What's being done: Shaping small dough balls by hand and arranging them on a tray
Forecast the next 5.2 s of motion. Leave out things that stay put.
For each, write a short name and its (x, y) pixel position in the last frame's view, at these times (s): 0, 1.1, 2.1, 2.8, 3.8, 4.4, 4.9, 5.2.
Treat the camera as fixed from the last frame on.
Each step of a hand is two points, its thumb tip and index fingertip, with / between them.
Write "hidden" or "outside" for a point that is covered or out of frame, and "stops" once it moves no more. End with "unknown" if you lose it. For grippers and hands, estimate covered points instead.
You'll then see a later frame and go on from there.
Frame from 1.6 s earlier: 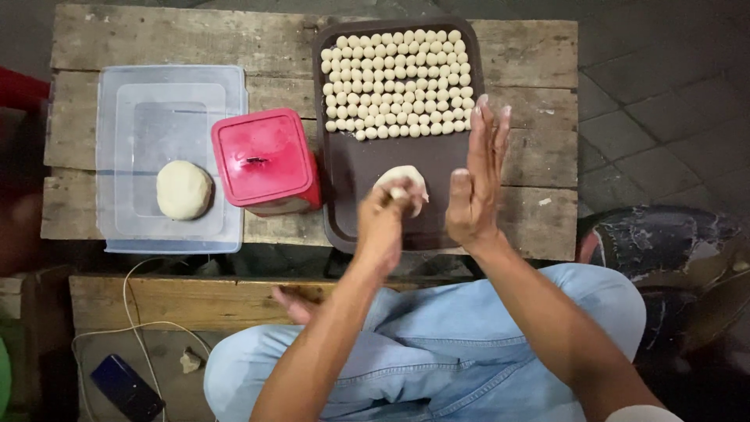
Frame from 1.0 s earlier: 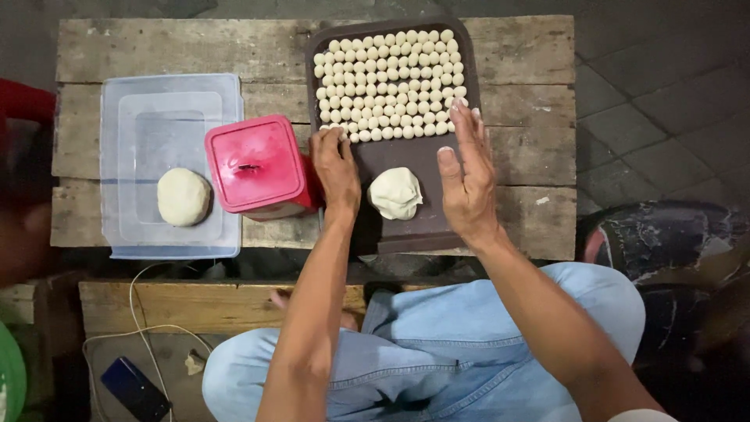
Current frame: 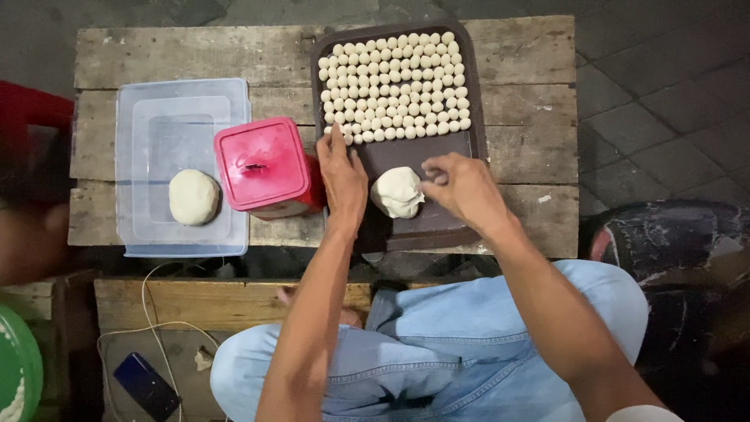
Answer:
small dough ball: hidden (412, 196) (282, 169) (347, 178) (394, 196) (396, 191) (397, 195) hidden
left hand: (352, 155)/(344, 128) (395, 219)/(399, 178) (278, 173)/(272, 169) (346, 184)/(342, 181) (386, 188)/(393, 196) (386, 190)/(381, 183) (393, 192)/(393, 183) (413, 205)/(424, 202)
right hand: (422, 189)/(425, 169) (414, 201)/(413, 185) (421, 162)/(412, 162) (387, 200)/(384, 184) (393, 199)/(400, 187) (400, 191)/(403, 183) (386, 208)/(395, 189) (415, 209)/(394, 149)

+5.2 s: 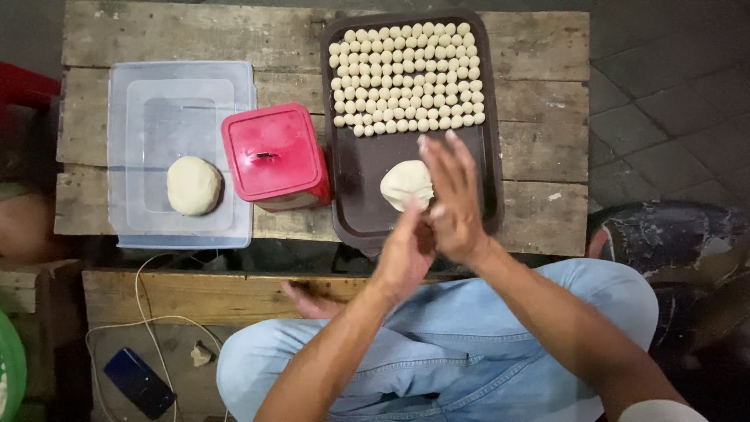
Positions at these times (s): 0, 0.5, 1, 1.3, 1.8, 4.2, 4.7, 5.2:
left hand: (431, 202)/(438, 200) (408, 268)/(432, 221) outside/(419, 371) (413, 348)/(421, 330) (373, 170)/(369, 163) unknown
right hand: (442, 207)/(418, 144) (421, 334)/(430, 245) outside/(420, 390) (407, 403)/(406, 352) (560, 264)/(583, 240) (547, 252)/(545, 240) (548, 255)/(547, 242) (547, 260)/(544, 246)

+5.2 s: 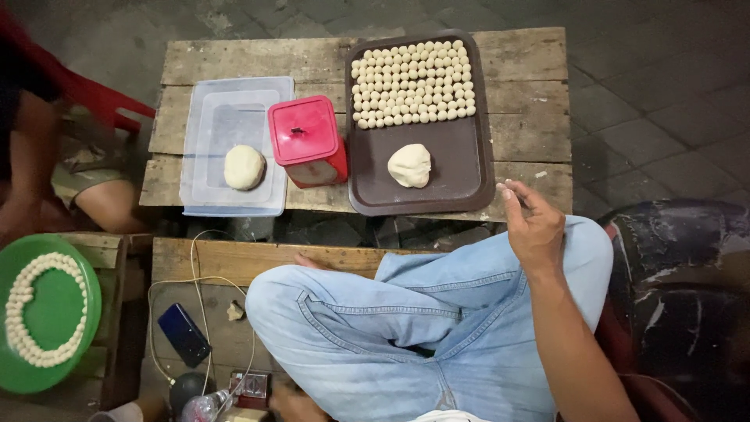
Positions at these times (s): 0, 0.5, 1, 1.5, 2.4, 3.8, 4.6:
left hand: (301, 376)/(264, 381) (338, 222)/(337, 201) (377, 209)/(380, 192) (383, 213)/(386, 198) (383, 211)/(378, 197) (387, 202)/(389, 206) (387, 199)/(389, 204)
right hand: (507, 192)/(506, 183) (431, 191)/(439, 162) (398, 191)/(395, 150) (388, 186)/(391, 147) (385, 179)/(386, 147) (396, 185)/(394, 165) (399, 190)/(401, 157)

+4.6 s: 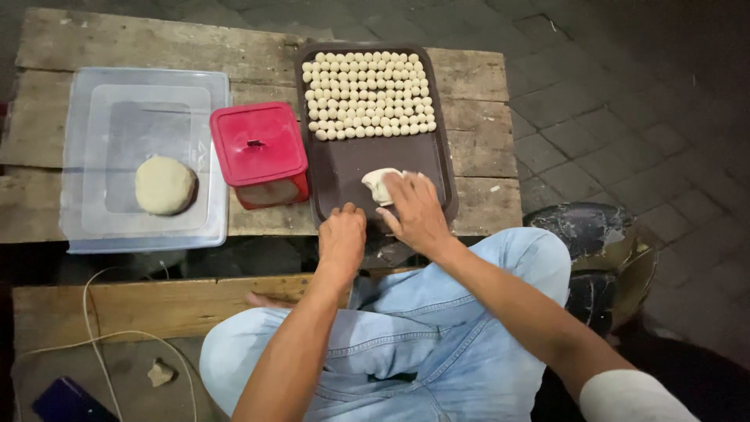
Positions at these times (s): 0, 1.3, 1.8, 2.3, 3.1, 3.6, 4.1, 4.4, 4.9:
lump of dough: (384, 185) (371, 176) (381, 173) (400, 182) (379, 180) (375, 195) (372, 180) (362, 176) (381, 201)
left hand: (356, 219)/(358, 224) (356, 224)/(358, 225) (354, 224)/(355, 223) (353, 224)/(356, 224) (354, 222)/(356, 225) (354, 222)/(357, 222) (371, 227)/(372, 221) (370, 230)/(371, 227) (364, 218)/(367, 223)
right hand: (375, 209)/(378, 174) (338, 149)/(355, 114) (373, 178)/(376, 161) (379, 197)/(403, 157) (346, 179)/(364, 142) (355, 203)/(361, 175) (350, 185)/(363, 144) (343, 147)/(354, 107) (372, 215)/(361, 191)

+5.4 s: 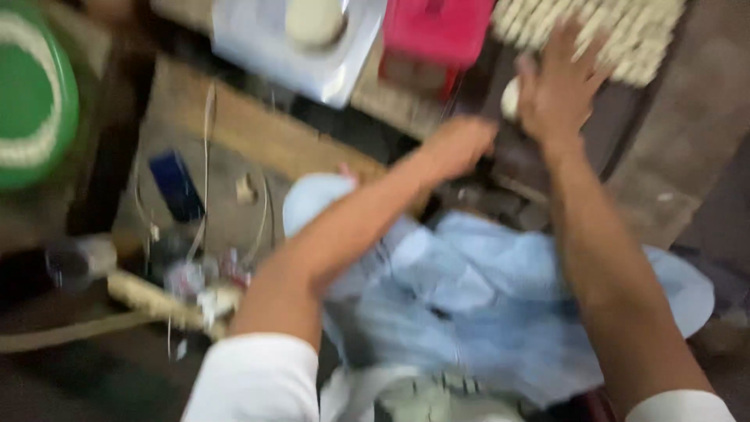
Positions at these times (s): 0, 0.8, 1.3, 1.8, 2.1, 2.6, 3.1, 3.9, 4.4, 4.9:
lump of dough: (521, 101) (540, 100) (538, 93) (574, 110) (584, 101) (589, 106) (549, 106) (546, 98) (546, 98) (543, 83)
left hand: (481, 144)/(481, 146) (464, 148)/(474, 143) (474, 148)/(474, 149) (477, 150)/(482, 145) (472, 158)/(481, 148) (471, 154)/(481, 147) (472, 150)/(478, 150) (468, 136)/(472, 136) (513, 128)/(536, 83) (554, 130)/(570, 73)
right hand: (522, 55)/(561, 14) (512, 69)/(551, 25) (523, 97)/(545, 70) (541, 133)/(602, 72) (547, 112)/(612, 80) (559, 113)/(618, 88) (506, 116)/(550, 77) (583, 53)/(591, 37) (562, 119)/(580, 88) (549, 105)/(560, 88)

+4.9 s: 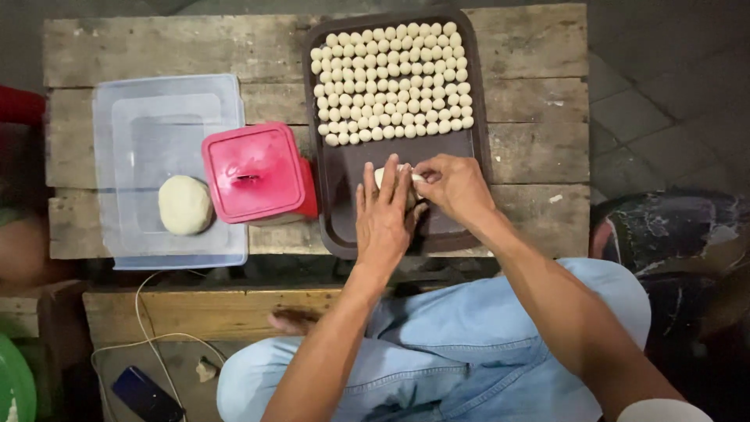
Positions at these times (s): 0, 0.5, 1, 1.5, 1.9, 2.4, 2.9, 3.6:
small piece of dough: (417, 178) (406, 190) (389, 180) (275, 186) (273, 185) (309, 188) (380, 194) (382, 191)
left hand: (424, 208)/(406, 165) (412, 206)/(401, 171) (405, 190)/(382, 169) (274, 184)/(270, 177) (269, 190)/(260, 170) (312, 189)/(301, 181) (378, 194)/(370, 188) (384, 197)/(378, 178)
right hand: (413, 185)/(415, 167) (409, 193)/(405, 178) (448, 171)/(419, 133) (433, 159)/(419, 141) (424, 164)/(416, 148) (390, 202)/(388, 177) (393, 203)/(390, 179) (389, 200)/(385, 190)

